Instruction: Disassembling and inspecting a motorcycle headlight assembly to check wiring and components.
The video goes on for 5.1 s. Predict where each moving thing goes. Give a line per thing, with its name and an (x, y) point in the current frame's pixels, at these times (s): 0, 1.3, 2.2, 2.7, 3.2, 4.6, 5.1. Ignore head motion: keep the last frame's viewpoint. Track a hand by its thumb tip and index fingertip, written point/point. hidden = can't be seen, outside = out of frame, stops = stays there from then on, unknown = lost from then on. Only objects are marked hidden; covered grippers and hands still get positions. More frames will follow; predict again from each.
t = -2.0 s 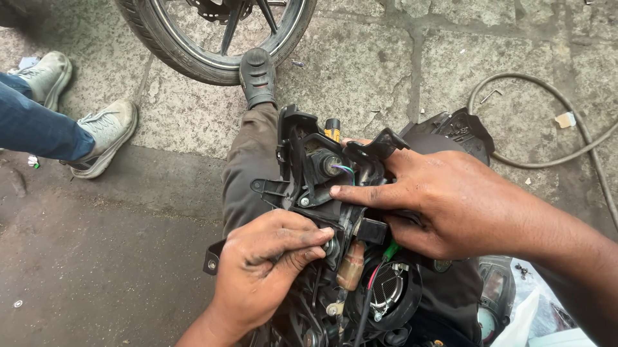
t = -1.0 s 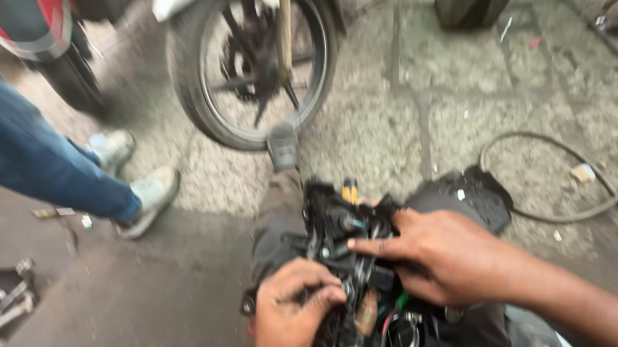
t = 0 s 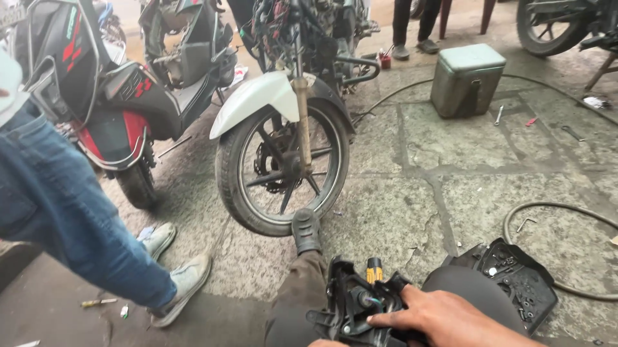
black motorcycle headlight assembly: (357, 323) outside outside outside outside (342, 336) (333, 336)
black metal mounting bracket: (394, 304) (373, 292) (374, 289) (370, 289) (376, 295) (377, 326) (372, 325)
left hand: (354, 346)/(361, 341) (341, 339)/(340, 332) (345, 332)/(341, 326) stops
right hand: (412, 339)/(372, 322) (389, 322)/(345, 302) (390, 318)/(349, 296) (391, 307)/(341, 284) (391, 315)/(375, 247) (423, 345)/(428, 333) (421, 342)/(432, 334)

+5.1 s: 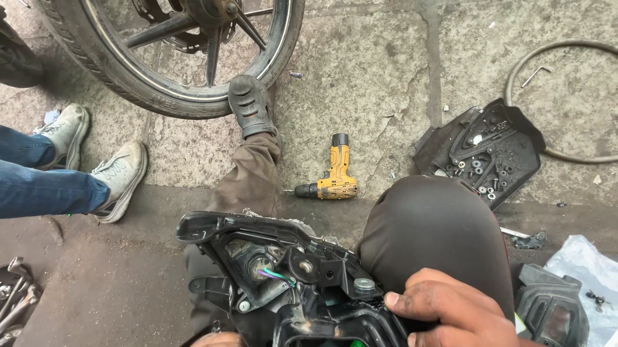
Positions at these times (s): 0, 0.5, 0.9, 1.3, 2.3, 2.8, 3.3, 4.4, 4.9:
black motorcycle headlight assembly: (285, 299) (299, 303) (297, 319) outside outside outside outside (310, 341) (302, 321)
black metal mounting bracket: (333, 310) (344, 307) (368, 256) (340, 272) (335, 267) (341, 260) (330, 270) (325, 275) (319, 284)
small silver bolt: hidden hidden (255, 346) (246, 331) outside outside outside hidden hidden
right hand: outside/(426, 332) outside/(398, 304) (432, 316)/(423, 277) (414, 332)/(395, 289) (399, 331)/(387, 284) (401, 326)/(392, 281) (394, 329)/(378, 291) (390, 330)/(364, 290) (379, 327)/(355, 299)

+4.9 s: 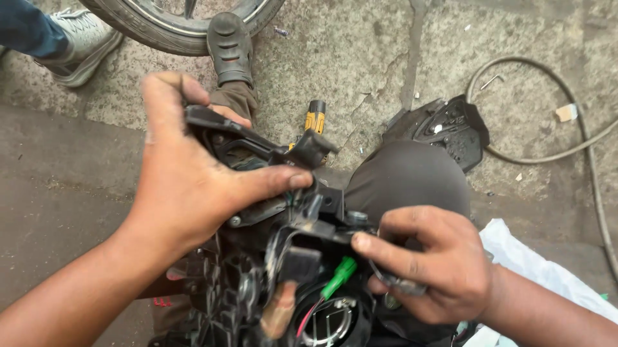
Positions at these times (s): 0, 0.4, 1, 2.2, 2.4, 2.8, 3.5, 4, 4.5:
black motorcycle headlight assembly: (275, 270) (266, 254) (271, 237) (317, 221) (323, 224) (332, 231) (336, 233) (345, 254) (305, 214)
black metal mounting bracket: (314, 227) (321, 240) (311, 266) (616, 201) outside outside (557, 210) (482, 100) (260, 31)
left hand: (300, 176)/(204, 97) (306, 188)/(230, 101) (292, 200)/(215, 111) (307, 141)/(281, 96) (307, 132)/(284, 92) (324, 133)/(306, 93) (326, 123)/(302, 93) (330, 80)/(330, 100) (197, 2)/outside
right hand: (371, 276)/(358, 242) (360, 270)/(355, 235) (353, 274)/(354, 281) outside/(597, 216) outside/(601, 220) outside/(616, 234) (567, 248)/(591, 228) (499, 137)/(541, 110) outside

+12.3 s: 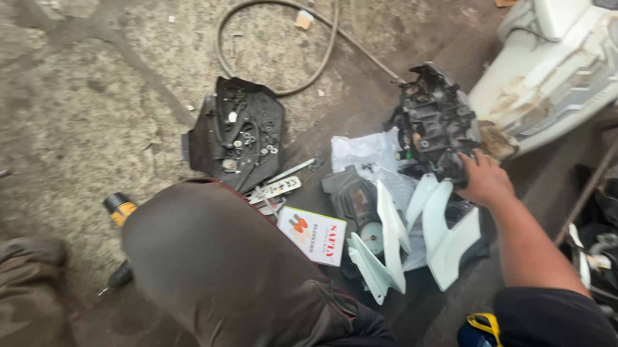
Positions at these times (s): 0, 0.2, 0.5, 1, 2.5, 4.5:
black motorcycle headlight assembly: (436, 125) (400, 118) hidden hidden hidden hidden
right hand: (458, 192)/(463, 152) (429, 169)/(425, 127) (238, 164)/(210, 123) outside outside outside

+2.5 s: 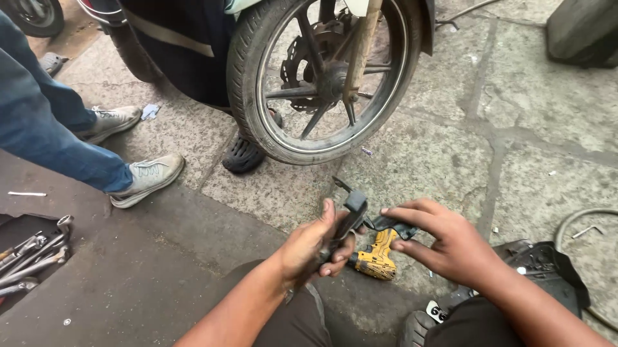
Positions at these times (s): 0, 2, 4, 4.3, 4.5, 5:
black metal mounting bracket: (350, 220) (465, 208) hidden hidden outside (198, 255)
pair of steel pipes: (12, 288) (12, 288) (31, 318) (158, 214) (273, 273) outside
left hand: (321, 196)/(361, 232) outside unknown
right hand: (396, 247)/(389, 203) (451, 209)/(446, 190) outside/(5, 324) (141, 268)/(147, 253) (265, 295)/(260, 268) outside

